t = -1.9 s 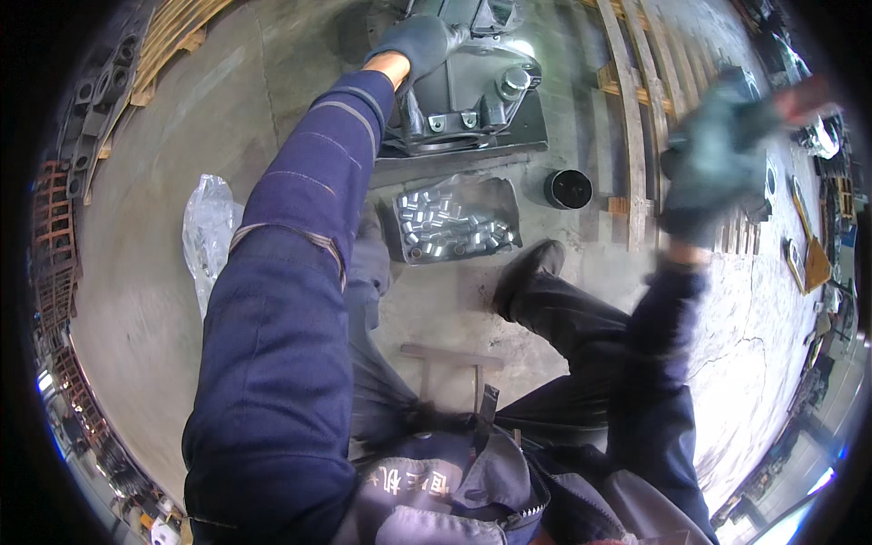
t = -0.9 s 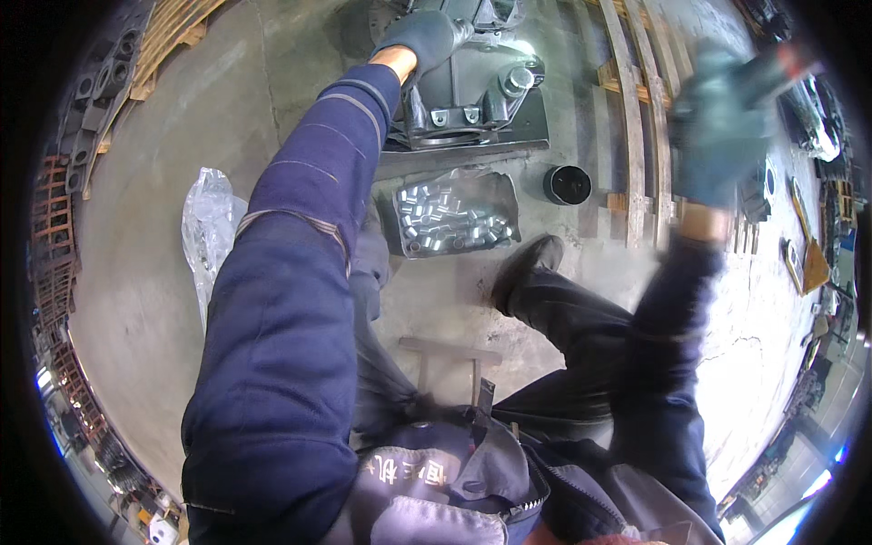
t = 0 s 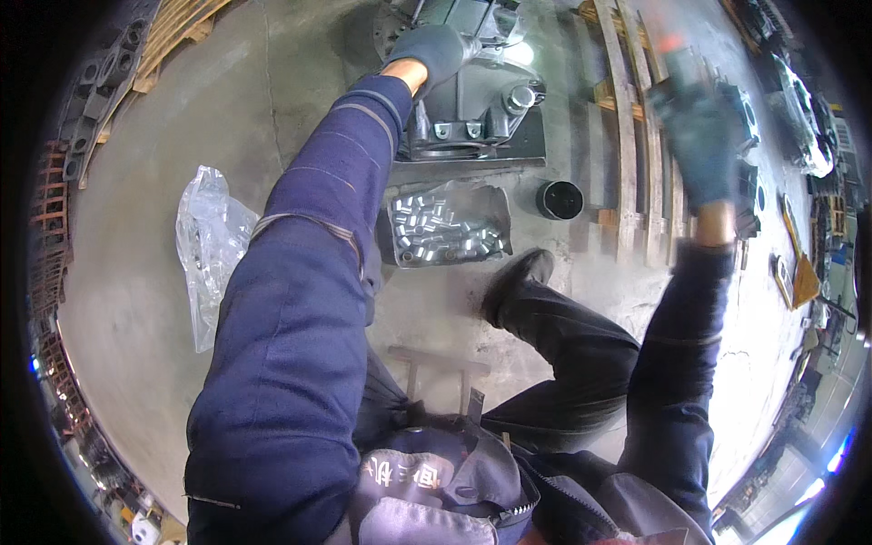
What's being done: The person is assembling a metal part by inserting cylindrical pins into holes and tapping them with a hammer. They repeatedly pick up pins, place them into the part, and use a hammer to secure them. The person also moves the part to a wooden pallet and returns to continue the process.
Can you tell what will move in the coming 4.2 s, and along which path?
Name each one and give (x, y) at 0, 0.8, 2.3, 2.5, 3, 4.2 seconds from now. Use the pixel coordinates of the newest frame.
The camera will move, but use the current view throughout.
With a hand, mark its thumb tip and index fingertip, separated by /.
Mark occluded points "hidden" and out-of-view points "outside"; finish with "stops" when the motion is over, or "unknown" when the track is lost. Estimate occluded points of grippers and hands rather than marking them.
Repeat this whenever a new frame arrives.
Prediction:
hammer with red and black handle: (674, 54) (565, 101) (791, 97) (546, 114) (562, 121) (496, 222)
left hand: (473, 43)/(451, 45) (476, 43)/(452, 47) (481, 45)/(457, 45) (490, 51)/(464, 48) stops
right hand: (654, 99)/(660, 84) (596, 143)/(606, 133) (690, 101)/(692, 93) (584, 169)/(593, 163) (583, 182)/(587, 174) (474, 274)/(476, 276)

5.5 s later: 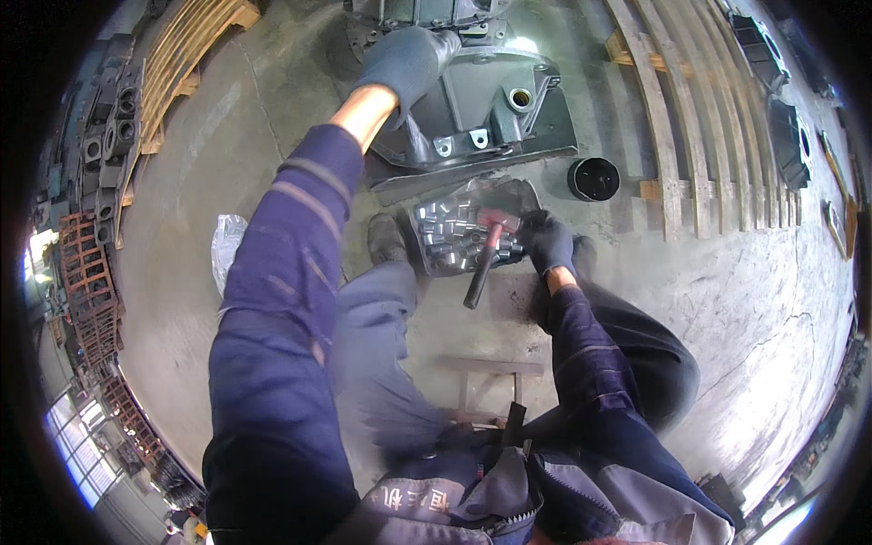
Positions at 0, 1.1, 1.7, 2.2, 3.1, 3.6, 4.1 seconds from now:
gray cast metal bell housing: (477, 104) (476, 136) (520, 209) (691, 248) (843, 219) (801, 109) (742, 66)
steel cylindrical punch: (444, 45) (461, 140) (580, 320) hidden hidden hidden hidden
left hand: (456, 36)/(432, 52) (470, 107)/(446, 101) (612, 241)/(569, 198) unknown
right hand: (519, 227)/(528, 222) (501, 161)/(495, 154) (574, 290)/(564, 271) (673, 354)/(662, 318) (828, 286)/(830, 265) (813, 155)/(798, 137) (758, 77)/(751, 73)

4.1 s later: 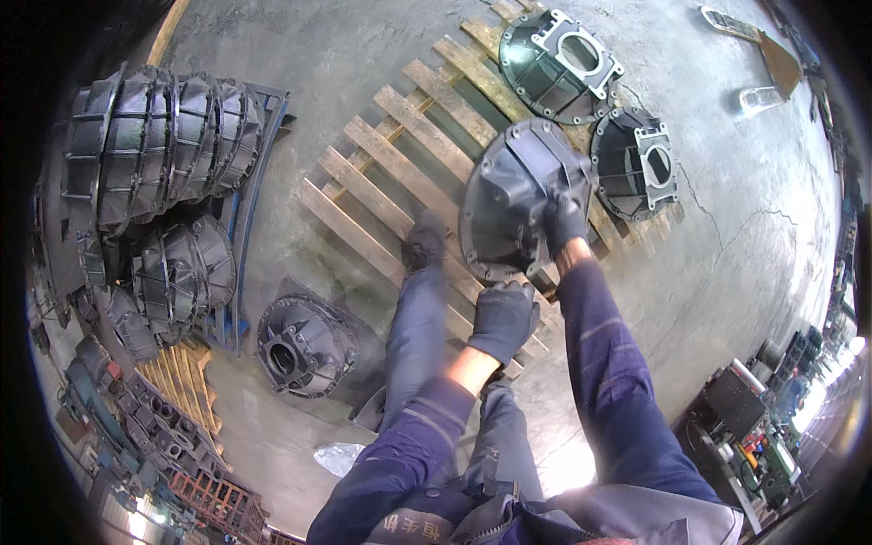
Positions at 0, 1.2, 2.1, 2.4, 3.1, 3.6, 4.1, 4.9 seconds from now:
gray cast metal bell housing: (525, 198) (457, 143) (466, 143) stops
gray cast metal bell housing: (302, 347) (302, 347) (302, 347) (302, 347) (302, 347) (303, 348) (323, 333) (422, 438)
steel cylindrical punch: hidden hidden hidden (558, 487) (450, 515) (387, 476) (347, 445) hidden
left hand: (532, 306)/(522, 301) (540, 265)/(540, 261) (532, 324)/(527, 322) (558, 486)/(546, 481) (446, 514)/(439, 510) (361, 445)/(361, 444) (345, 444)/(344, 441) (396, 482)/(396, 479)
right hand: (551, 189)/(539, 196) (439, 128)/(446, 128) (554, 288)/(554, 286) (627, 361)/(623, 353) (465, 416)/(462, 405) (290, 370)/(295, 356) (286, 342)/(290, 332) (445, 441)/(441, 430)

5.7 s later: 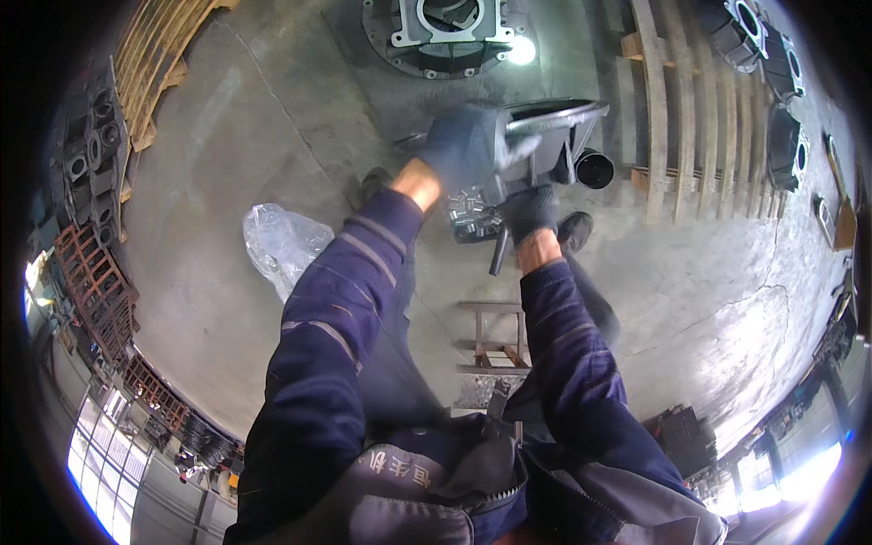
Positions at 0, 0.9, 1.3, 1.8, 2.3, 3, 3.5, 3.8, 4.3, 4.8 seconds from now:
gray cast metal bell housing: (525, 147) (492, 113) (491, 120) (489, 135) (483, 103) (483, 127) stops
small metal bushing with brass lining: hidden hidden hidden hidden hidden (573, 181) (596, 224) (582, 225) (545, 265) (546, 257)
small low stool: (490, 347) (490, 347) (490, 347) (490, 347) (490, 347) (499, 332) (504, 323) (510, 324) (493, 324) (493, 324)
left hand: (533, 143)/(502, 133) (482, 97)/(469, 96) (447, 73)/(439, 74) (437, 70)/(427, 65) (431, 69)/(417, 63) (517, 214)/(510, 211) (516, 276)/(515, 273) (520, 274)/(521, 269) (533, 260)/(548, 246) (529, 261)/(543, 244)
right hand: (504, 184)/(512, 168) (520, 159)/(507, 153) (532, 190)/(524, 184) (542, 204)/(541, 205) (535, 197)/(543, 202) (576, 176)/(572, 172) (600, 238)/(603, 231) (588, 235)/(591, 227) (551, 273)/(557, 259) (545, 274)/(554, 248)

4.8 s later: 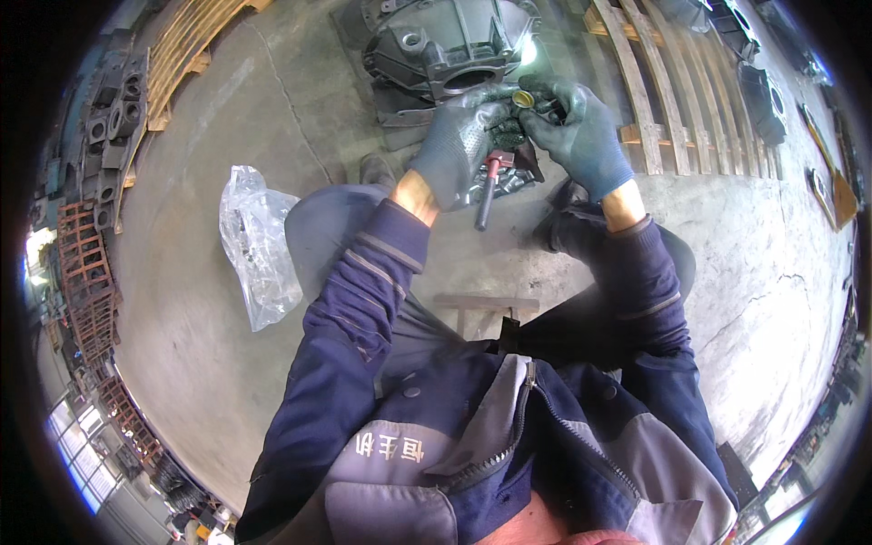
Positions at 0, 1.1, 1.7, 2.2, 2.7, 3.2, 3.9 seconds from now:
gray cast metal bell housing: (452, 48) (452, 48) (452, 48) (444, 63) (424, 89) (426, 87) (469, 46)
small metal bushing with brass lining: (523, 99) (513, 93) (544, 103) (595, 126) (576, 126) (577, 128) (466, 18)
left hand: (505, 108)/(519, 95) (500, 95)/(506, 82) (480, 66)/(482, 55) (375, 27)/(373, 18) (324, 23)/(331, 22) (332, 20)/(340, 24) (398, 9)/(403, 16)
right hand: (526, 116)/(529, 81) (532, 106)/(528, 86) (549, 114)/(552, 95) (587, 124)/(596, 124) (577, 127)/(578, 123) (578, 126)/(580, 122) (469, 27)/(472, 9)

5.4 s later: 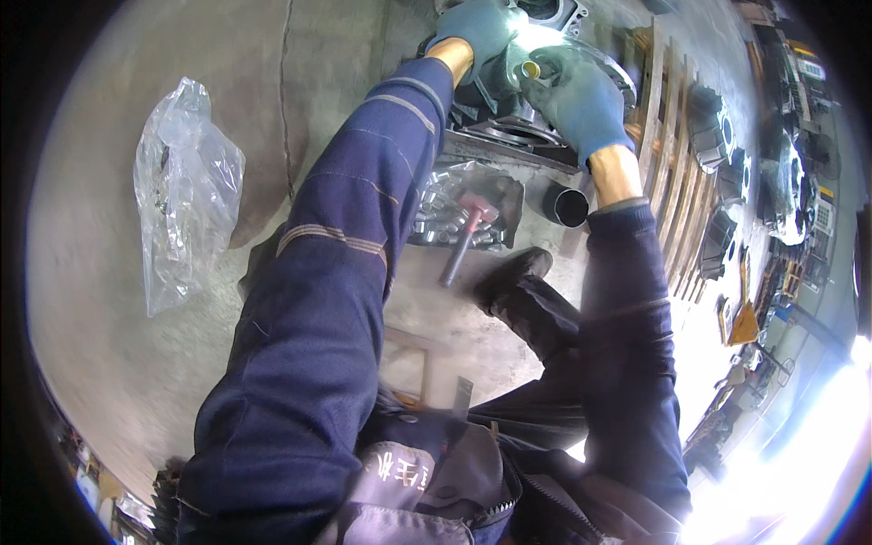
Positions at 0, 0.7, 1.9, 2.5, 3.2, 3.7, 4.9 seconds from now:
hammer with red and black handle: (467, 232) (475, 221) (619, 93) (445, 231) (425, 245) stops
gray cast metal bell housing: (545, 93) (541, 88) (537, 89) (502, 114) (499, 105) (541, 87) (511, 105)
left hand: (520, 17)/(498, 20) (504, 10)/(487, 14) (508, 14)/(495, 13) (496, 6)/(483, 11) outside (499, 8)/(477, 21) (513, 7)/(491, 10)
right hand: (529, 78)/(542, 56) (458, 233)/(457, 241) (572, 161)/(587, 161) (430, 257)/(425, 266) (458, 224)/(468, 225) (479, 219)/(475, 215) (520, 153)/(538, 143)

